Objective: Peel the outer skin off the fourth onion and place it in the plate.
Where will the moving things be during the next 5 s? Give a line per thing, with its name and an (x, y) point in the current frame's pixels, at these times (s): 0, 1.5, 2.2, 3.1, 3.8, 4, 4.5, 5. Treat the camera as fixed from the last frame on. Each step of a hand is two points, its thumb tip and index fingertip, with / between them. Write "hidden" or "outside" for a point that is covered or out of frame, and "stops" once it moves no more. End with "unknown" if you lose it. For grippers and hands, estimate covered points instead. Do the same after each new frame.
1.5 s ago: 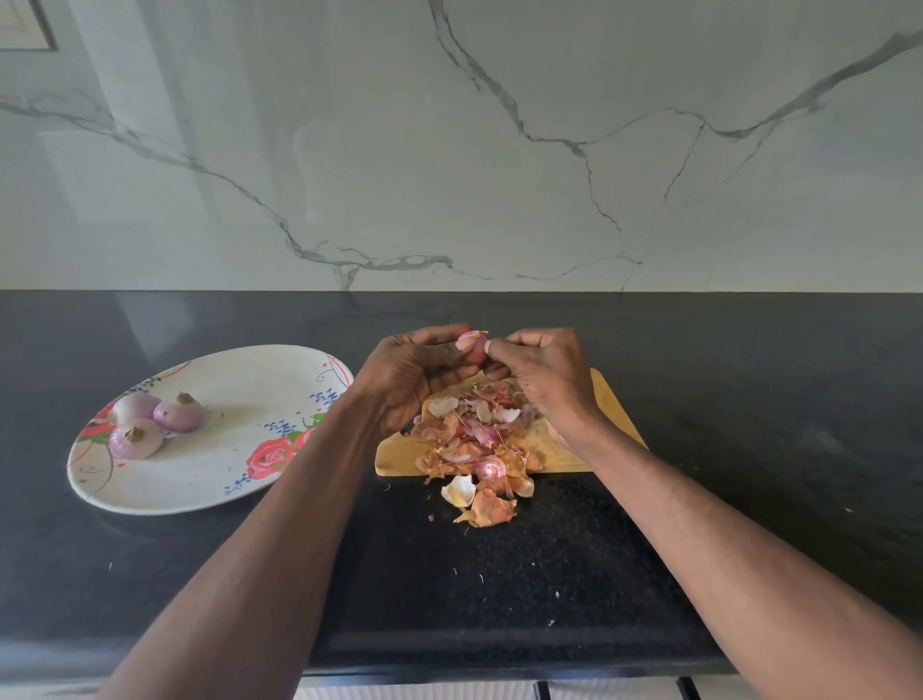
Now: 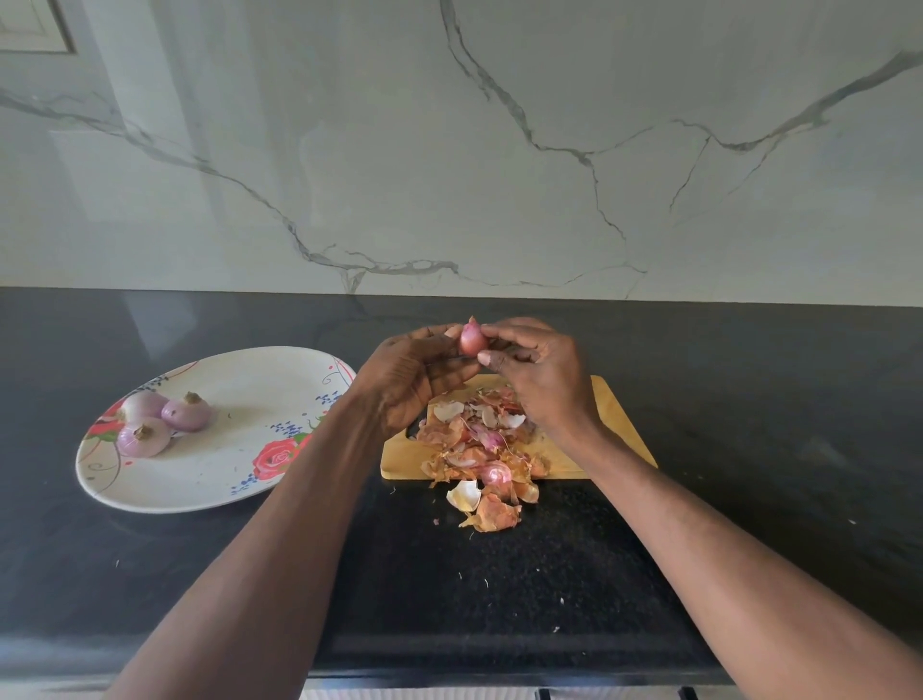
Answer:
right hand: (481, 359)/(482, 328) (483, 359)/(480, 349) (484, 350)/(480, 324) (496, 352)/(492, 354) (479, 357)/(479, 343) (481, 357)/(480, 341) (492, 361)/(480, 336) (486, 360)/(478, 344)

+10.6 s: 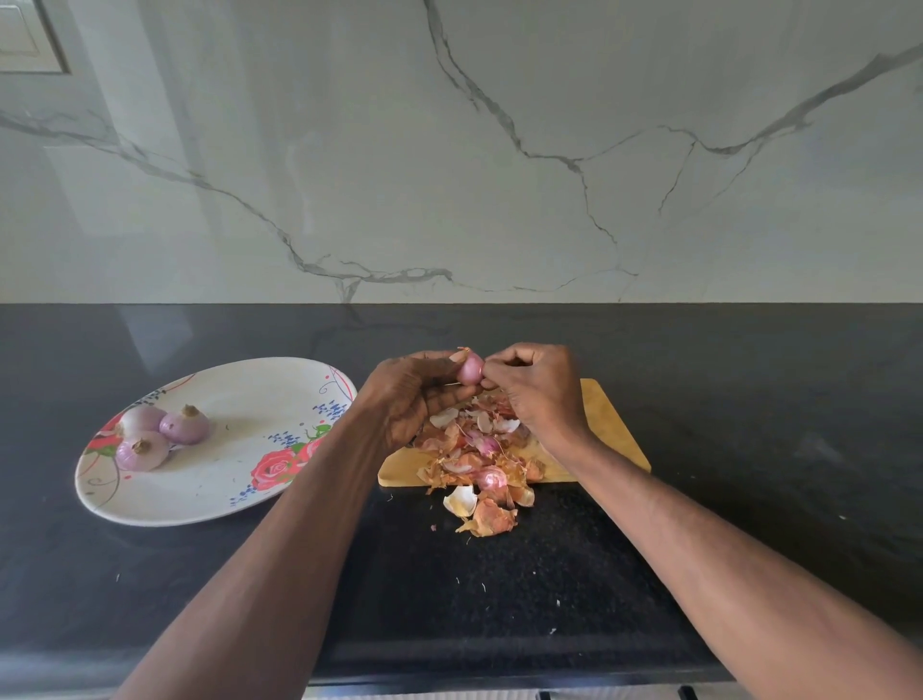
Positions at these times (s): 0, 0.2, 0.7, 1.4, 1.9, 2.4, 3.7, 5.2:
left hand: (463, 368)/(469, 364) (456, 365)/(464, 359) (452, 358)/(463, 350) (471, 359)/(473, 355) (459, 356)/(472, 347) (456, 349)/(468, 346) (464, 353)/(471, 353) (465, 352)/(469, 356)
right hand: (470, 364)/(478, 374) (465, 361)/(467, 371) (477, 355)/(476, 357) (479, 357)/(496, 378) (486, 348)/(496, 367) (489, 351)/(494, 362) (475, 351)/(478, 368) (471, 351)/(474, 364)

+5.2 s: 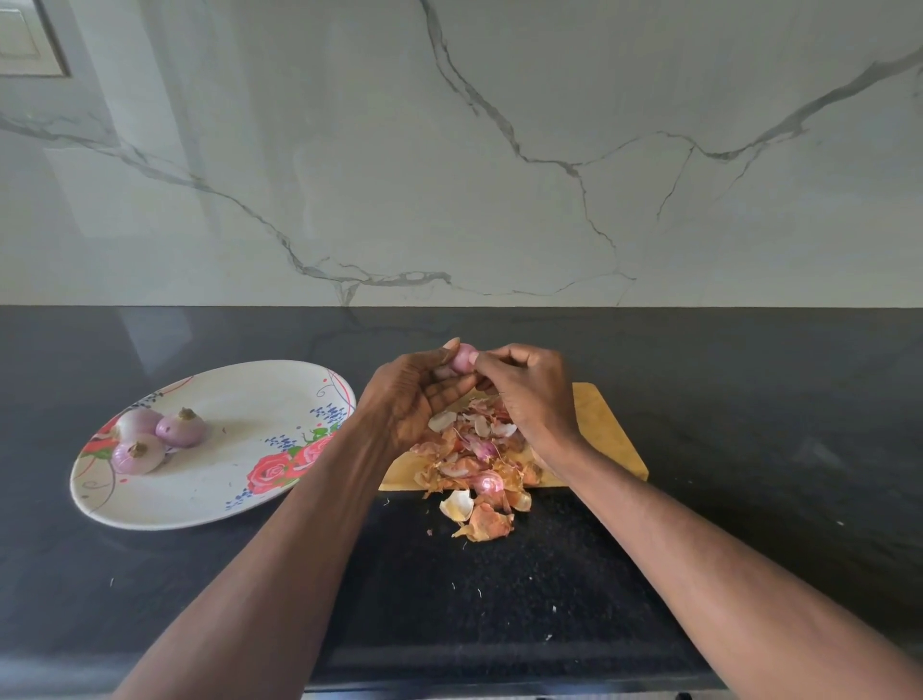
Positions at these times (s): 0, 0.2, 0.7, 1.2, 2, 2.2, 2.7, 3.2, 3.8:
right hand: (469, 355)/(471, 368) (466, 356)/(470, 368) (474, 362)/(477, 373) (478, 359)/(474, 365) (471, 356)/(478, 375) (473, 354)/(480, 372) (489, 359)/(490, 362) (465, 358)/(466, 356) (473, 359)/(475, 359)

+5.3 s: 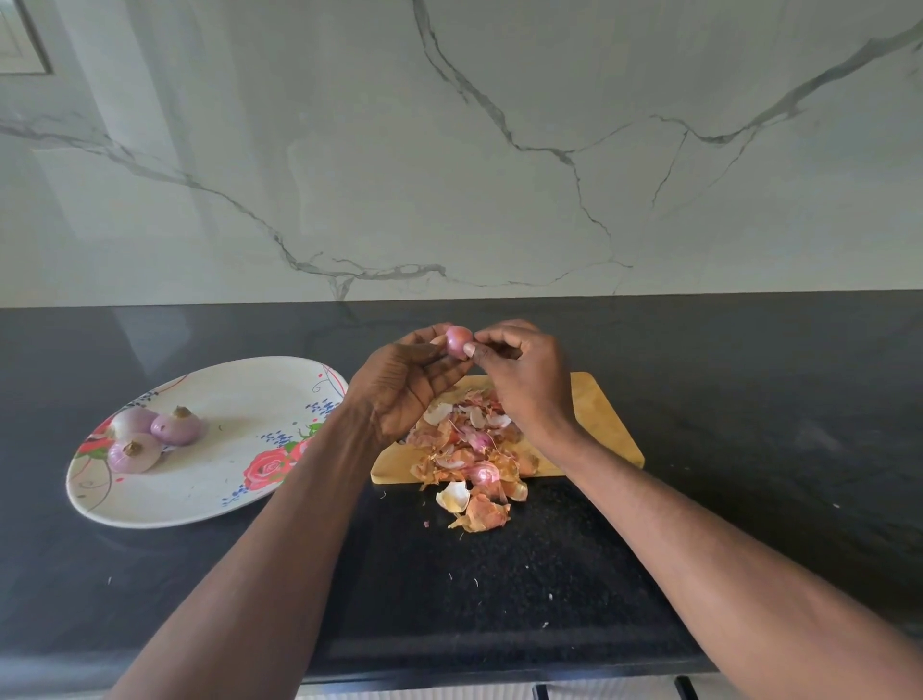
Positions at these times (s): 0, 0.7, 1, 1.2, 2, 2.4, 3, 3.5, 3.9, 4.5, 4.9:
left hand: (444, 349)/(460, 332) (449, 346)/(460, 333) (453, 347)/(456, 335) (456, 352)/(460, 340) (460, 359)/(465, 342) (460, 356)/(464, 339) (446, 350)/(456, 327) (457, 346)/(458, 332) (460, 349)/(464, 341) (452, 341)/(463, 332) (451, 339)/(461, 339)
right hand: (464, 347)/(473, 341) (494, 344)/(488, 325) (470, 346)/(467, 341) (474, 350)/(470, 354) (475, 356)/(474, 357) (467, 349)/(469, 355) (466, 343)/(470, 332) (475, 346)/(475, 354) (478, 357)/(487, 371) (484, 329)/(494, 351) (457, 361)/(458, 343)

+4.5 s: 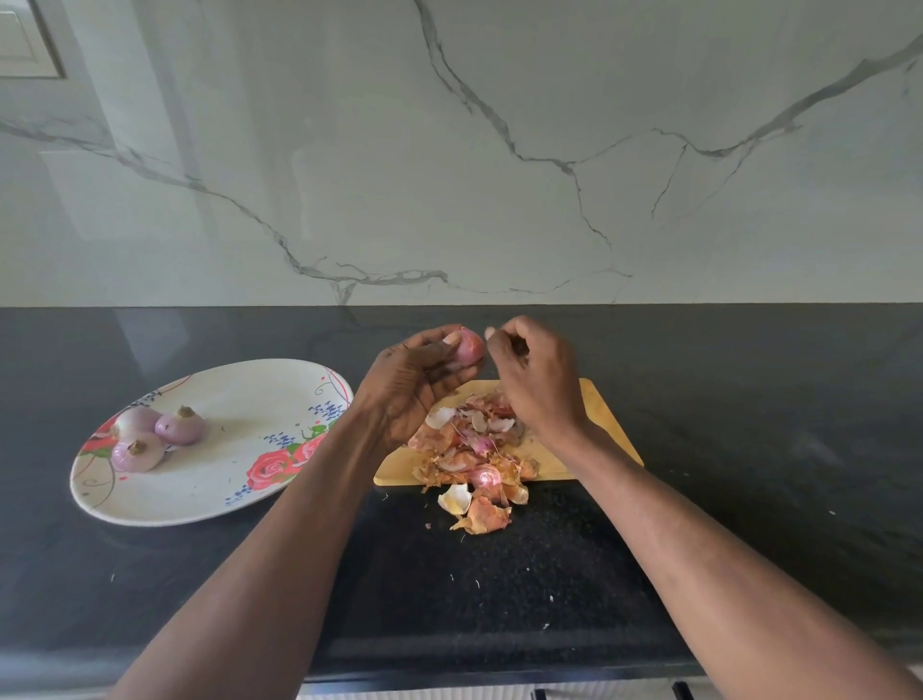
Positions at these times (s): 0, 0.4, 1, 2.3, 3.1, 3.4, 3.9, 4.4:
right hand: (487, 334)/(497, 356) (460, 365)/(461, 348) (465, 360)/(467, 364) (484, 345)/(482, 351) (467, 342)/(476, 334) (478, 343)/(477, 339) (483, 349)/(494, 363) (499, 342)/(499, 323)

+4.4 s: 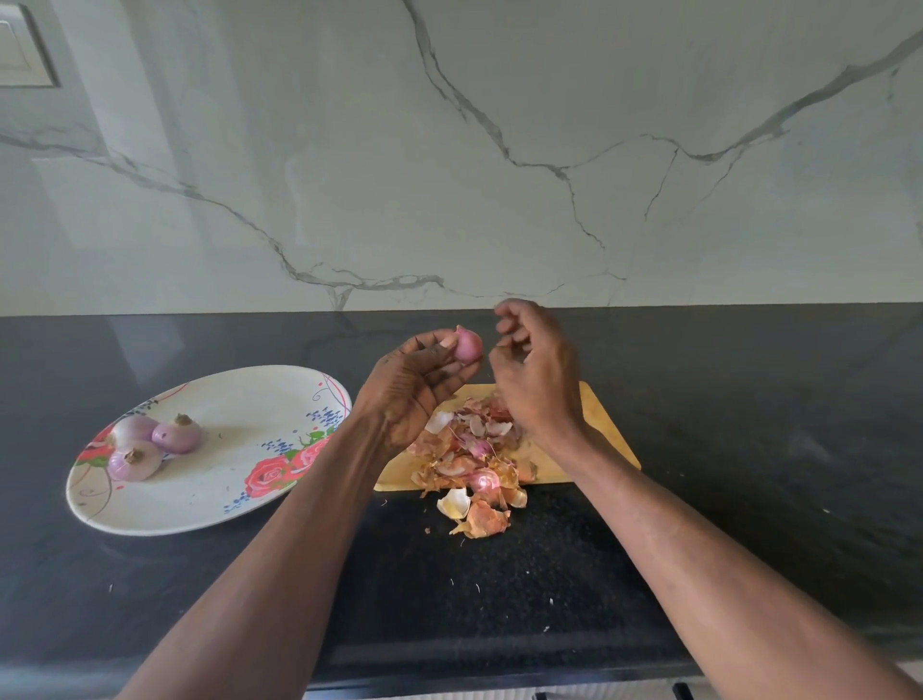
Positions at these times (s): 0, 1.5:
small pink onion: (466, 345) (448, 371)
left hand: (454, 347)/(462, 338) (444, 357)/(453, 366)
right hand: (496, 346)/(495, 328) (454, 379)/(450, 357)

